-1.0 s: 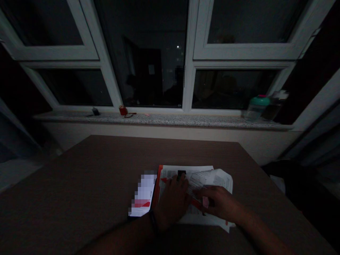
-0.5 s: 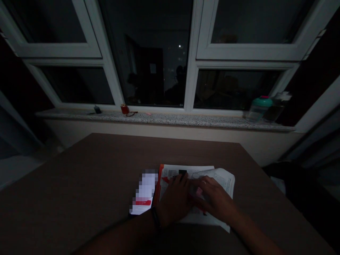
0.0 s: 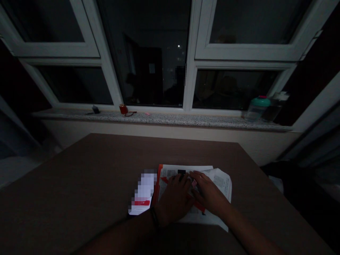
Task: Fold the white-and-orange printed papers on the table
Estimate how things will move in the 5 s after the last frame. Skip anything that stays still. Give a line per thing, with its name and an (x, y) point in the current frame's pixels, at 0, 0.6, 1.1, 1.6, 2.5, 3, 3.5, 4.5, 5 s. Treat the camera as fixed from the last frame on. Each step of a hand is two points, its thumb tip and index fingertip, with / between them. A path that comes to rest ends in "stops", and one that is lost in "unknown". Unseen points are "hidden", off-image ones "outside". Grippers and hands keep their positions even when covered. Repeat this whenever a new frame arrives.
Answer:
white-and-orange printed paper sheet: (198, 198) (197, 198) (197, 198) (196, 200) (194, 201) (193, 201) (190, 199) stops
right hand: (196, 190)/(189, 174) (196, 187)/(192, 173) (196, 188)/(192, 175) (197, 190)/(191, 176) (197, 191)/(191, 177) (199, 189)/(193, 177) (196, 189)/(190, 176) (201, 186)/(196, 176) (198, 189)/(192, 177)

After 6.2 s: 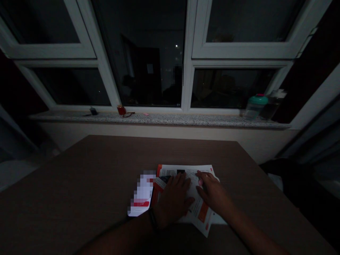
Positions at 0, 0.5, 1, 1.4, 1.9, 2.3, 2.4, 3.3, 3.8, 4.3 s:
white-and-orange printed paper sheet: (188, 198) (187, 197) (184, 192) (181, 190) (179, 188) stops
left hand: (193, 199)/(191, 181) (192, 197)/(192, 183) (190, 193)/(190, 181) (191, 200)/(193, 183) (193, 202)/(193, 182) (186, 193)/(193, 183) (187, 194)/(193, 183) (190, 198)/(194, 181) stops
right hand: (200, 187)/(196, 174) (201, 184)/(198, 174) (197, 188)/(194, 185) (198, 186)/(193, 186) (200, 182)/(195, 181) (201, 183)/(196, 176) (201, 183)/(197, 175) (196, 184)/(195, 179) (195, 188)/(197, 183) (196, 191)/(196, 185)

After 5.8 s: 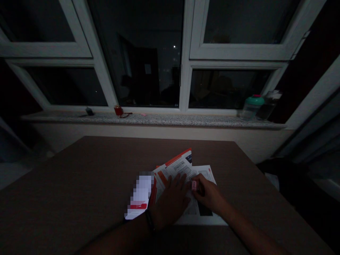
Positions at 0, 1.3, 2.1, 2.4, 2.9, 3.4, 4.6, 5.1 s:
right hand: (195, 192)/(193, 184) (194, 195)/(193, 187) (194, 185)/(196, 181) (197, 186)/(197, 180) (195, 194)/(193, 185) (195, 197)/(194, 190) (195, 185)/(196, 179) (197, 196)/(195, 188)

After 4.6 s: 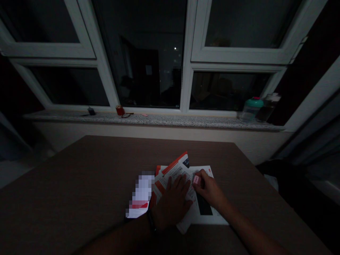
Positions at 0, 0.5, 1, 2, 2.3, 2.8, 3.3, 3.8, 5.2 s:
small pink eraser: (196, 180) (195, 188) (197, 183) (194, 184) (194, 186) (196, 178) (195, 185) (197, 179) (197, 178)
right hand: (195, 185)/(196, 179) (197, 196)/(195, 188) (197, 189)/(194, 186) (195, 189)/(194, 181) (195, 192)/(195, 184) (195, 184)/(197, 180) (195, 192)/(197, 186) (195, 184)/(198, 180) (196, 183)/(198, 180)

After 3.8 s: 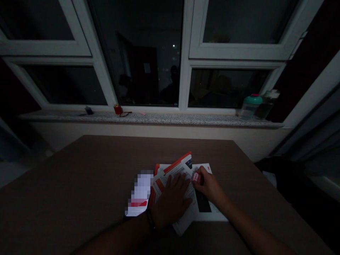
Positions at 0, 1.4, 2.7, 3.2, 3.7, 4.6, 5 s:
white-and-orange printed paper sheet: (174, 193) (175, 193) (175, 198) (174, 199) (174, 199) stops
small pink eraser: (195, 177) (196, 176) (195, 184) (196, 178) (195, 177) (195, 184) (195, 187)
right hand: (194, 182)/(197, 178) (194, 181)/(197, 177) (195, 190)/(198, 191) (195, 183)/(196, 182) (195, 182)/(196, 183) (194, 189)/(196, 189) (194, 193)/(196, 191)

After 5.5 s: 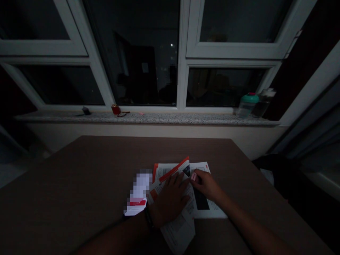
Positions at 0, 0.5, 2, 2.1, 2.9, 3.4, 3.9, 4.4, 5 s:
white-and-orange printed paper sheet: (172, 201) (172, 201) (186, 197) (186, 197) (188, 195) (181, 197) (174, 198) (172, 200) (170, 203)
small pink eraser: (194, 176) (194, 178) (196, 179) (195, 181) stops
left hand: (188, 197)/(191, 181) (187, 197)/(190, 181) (190, 199)/(184, 180) (189, 198)/(184, 180) (191, 201)/(186, 182) (189, 197)/(184, 181) (184, 190)/(184, 179) (186, 190)/(188, 183) (188, 193)/(189, 181)
right hand: (192, 181)/(196, 183) (193, 183)/(195, 184) (193, 182)/(190, 179) (193, 185)/(188, 181) (192, 184)/(187, 181) (192, 187)/(189, 185) (191, 190)/(192, 191) (192, 184)/(194, 186) (192, 187)/(195, 188)

